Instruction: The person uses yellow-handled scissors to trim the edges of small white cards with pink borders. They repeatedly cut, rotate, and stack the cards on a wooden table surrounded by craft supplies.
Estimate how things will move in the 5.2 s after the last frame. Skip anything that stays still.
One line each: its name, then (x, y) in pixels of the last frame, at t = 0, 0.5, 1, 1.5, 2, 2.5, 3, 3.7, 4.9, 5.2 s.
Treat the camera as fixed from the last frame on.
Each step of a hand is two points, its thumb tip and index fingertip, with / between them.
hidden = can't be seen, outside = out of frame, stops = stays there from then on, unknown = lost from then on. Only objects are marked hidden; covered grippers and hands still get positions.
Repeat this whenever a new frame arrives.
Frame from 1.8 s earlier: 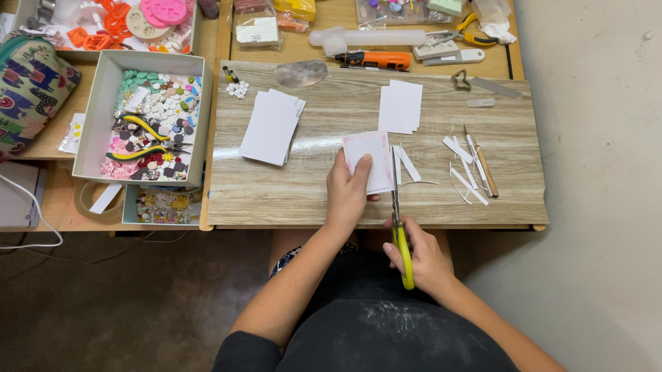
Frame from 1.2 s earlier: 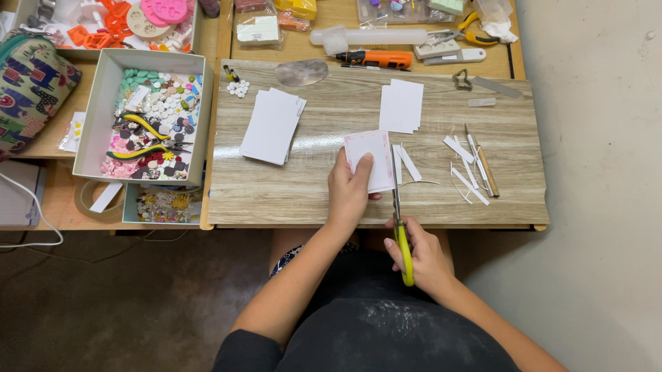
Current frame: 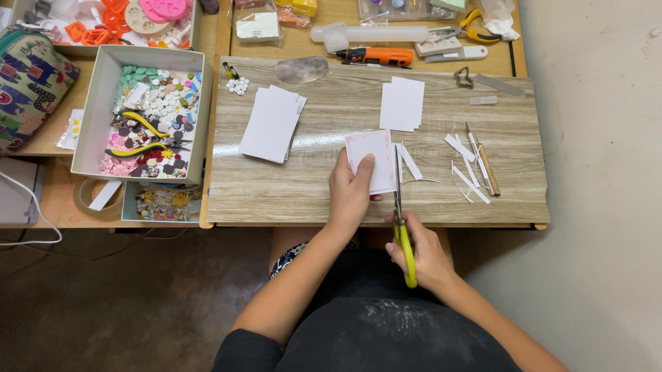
yellow-handled scissors: (400, 222) (400, 222) (400, 221) (399, 221) (399, 220) (403, 216) (402, 215) (402, 214) (420, 170) (413, 165)
pink-bordered printed card: (371, 162) (371, 163) (371, 163) (371, 163) (371, 164) (376, 173) (378, 175) (378, 175) (369, 171) (370, 176)
left hand: (368, 156)/(369, 157) (369, 157)/(369, 159) (369, 156)/(370, 159) (368, 156)/(369, 161) (368, 158)/(370, 161) (374, 165)/(375, 170) (377, 168)/(377, 173) (376, 168)/(376, 174) (366, 164)/(365, 163) (370, 169)/(368, 170)
right hand: (390, 244)/(390, 219) (391, 244)/(390, 225) (391, 242)/(390, 227) (391, 240)/(390, 227) (390, 240)/(389, 229) (393, 239)/(392, 222) (393, 236)/(392, 223) (393, 236)/(392, 226) (384, 200)/(398, 171) (381, 193)/(391, 167)

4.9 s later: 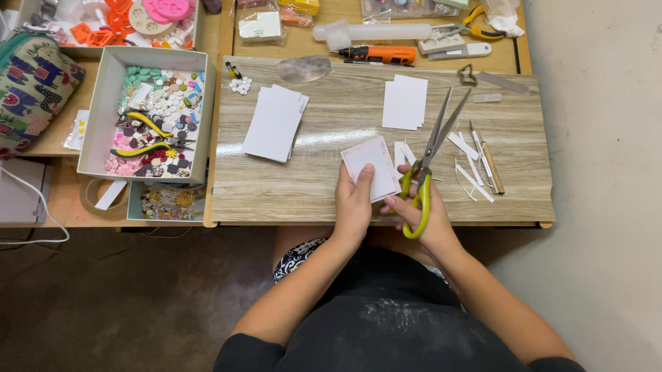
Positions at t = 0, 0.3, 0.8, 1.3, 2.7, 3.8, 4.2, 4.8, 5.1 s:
yellow-handled scissors: (423, 168) (416, 163) (396, 164) (417, 173) (409, 209) stops
pink-bordered printed card: (371, 169) (373, 174) (372, 193) (361, 165) (372, 156) stops
left hand: (368, 162)/(368, 162) (373, 168)/(371, 168) (379, 203)/(370, 196) (372, 168)/(361, 168) (382, 159)/(375, 166) stops
right hand: (387, 198)/(401, 169) (384, 191)/(394, 165) (384, 206)/(381, 174) (401, 201)/(400, 180) (397, 238)/(397, 206) (396, 234)/(398, 214) stops

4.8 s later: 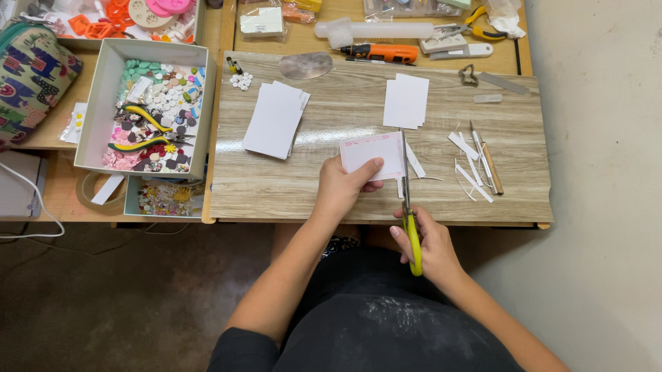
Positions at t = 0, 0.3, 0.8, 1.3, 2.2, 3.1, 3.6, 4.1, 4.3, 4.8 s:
yellow-handled scissors: (408, 209) (407, 210) (407, 210) (410, 207) (407, 210) (421, 197) (414, 191) (421, 181) (437, 168) (457, 167)
pink-bordered printed card: (372, 158) (372, 158) (372, 159) (378, 166) (375, 164) (372, 185) (382, 210) (378, 197) (376, 190) (384, 187)
left hand: (382, 161)/(376, 168) (382, 160)/(376, 168) (381, 162)/(375, 169) (387, 170)/(380, 177) (383, 166)/(376, 172) (377, 190)/(370, 189) (381, 215)/(377, 205) (367, 195)/(368, 186) (365, 189)/(365, 181) (374, 186)/(373, 179)
right hand: (394, 231)/(396, 216) (394, 230)/(396, 217) (393, 229)/(396, 219) (395, 225)/(398, 216) (395, 236)/(396, 214) (403, 218)/(406, 201) (391, 223)/(398, 195) (406, 216)/(423, 181) (441, 204)/(454, 169) (459, 192)/(469, 177)

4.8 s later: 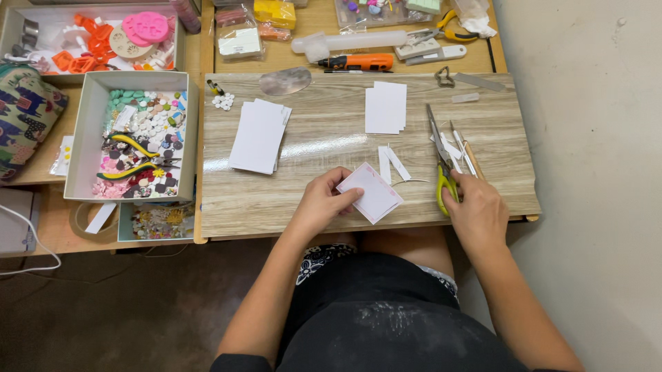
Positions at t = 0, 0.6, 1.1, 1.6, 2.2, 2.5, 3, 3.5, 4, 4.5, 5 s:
pink-bordered printed card: (369, 192) (377, 187) (395, 202) (396, 197) (397, 190) (397, 187) (400, 187) (403, 154) stops
plain white card: hidden hidden (395, 199) (384, 193) (383, 182) (380, 174) (379, 132) (382, 107) (382, 110) (383, 112) (387, 105)
left hand: (359, 192)/(358, 186) (367, 187)/(366, 180) (385, 198)/(384, 190) (360, 174)/(366, 156) (368, 182)/(364, 181) (365, 174)/(360, 173) (363, 133)/(358, 134) (368, 103)/(364, 105) (370, 104)/(359, 104) (367, 113)/(363, 103) (369, 112)/(362, 94)
right hand: (445, 191)/(454, 175) (434, 184)/(434, 162) (403, 197)/(381, 208) (393, 194)/(390, 187) (391, 187)/(387, 179) (395, 191)/(397, 180) (400, 192)/(413, 166) (401, 157)/(414, 127) (401, 150)/(410, 124) (400, 150)/(409, 118) (406, 147)/(413, 117)

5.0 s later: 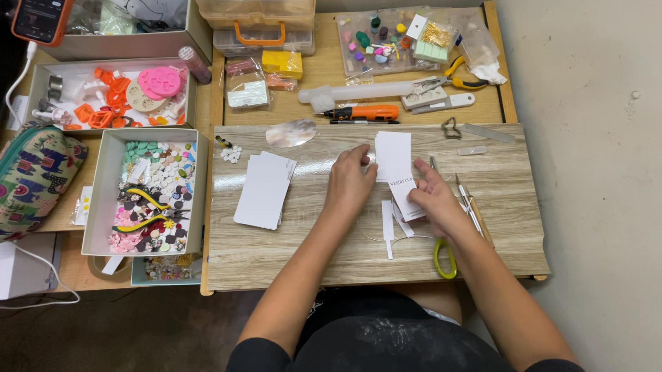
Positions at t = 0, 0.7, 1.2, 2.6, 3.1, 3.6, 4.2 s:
pink-bordered printed card: (408, 197) (406, 189) (409, 203) (315, 216) (313, 217) stops
left hand: (374, 168)/(367, 148) (374, 155)/(377, 133) (377, 177)/(381, 155) (279, 212)/(242, 189) (275, 211)/(245, 187) (280, 214)/(255, 192) (267, 214)/(244, 194)
right hand: (412, 197)/(420, 164) (407, 188)/(417, 156) (410, 207)/(418, 168) (314, 213)/(316, 190) (314, 214)/(314, 191) (318, 206)/(319, 189) (318, 207)/(317, 198)

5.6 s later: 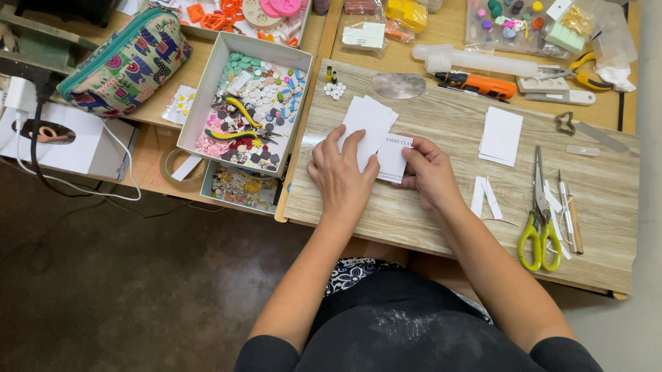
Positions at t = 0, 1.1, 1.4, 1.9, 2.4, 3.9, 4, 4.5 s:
pink-bordered printed card: (393, 159) hidden hidden hidden (476, 183) stops
plain white card: (368, 132) (378, 151) (386, 152) (463, 173) (469, 182) hidden hidden hidden
left hand: (373, 160)/(361, 136) (365, 149)/(361, 139) (375, 150)/(368, 139) (479, 200)/(466, 177) (468, 181)/(462, 174) (468, 182)/(462, 180) stops
right hand: (404, 150)/(398, 140) (393, 149)/(392, 142) (401, 152)/(399, 149) (482, 183)/(471, 175) (490, 192)/(499, 179) (484, 188)/(484, 187) stops

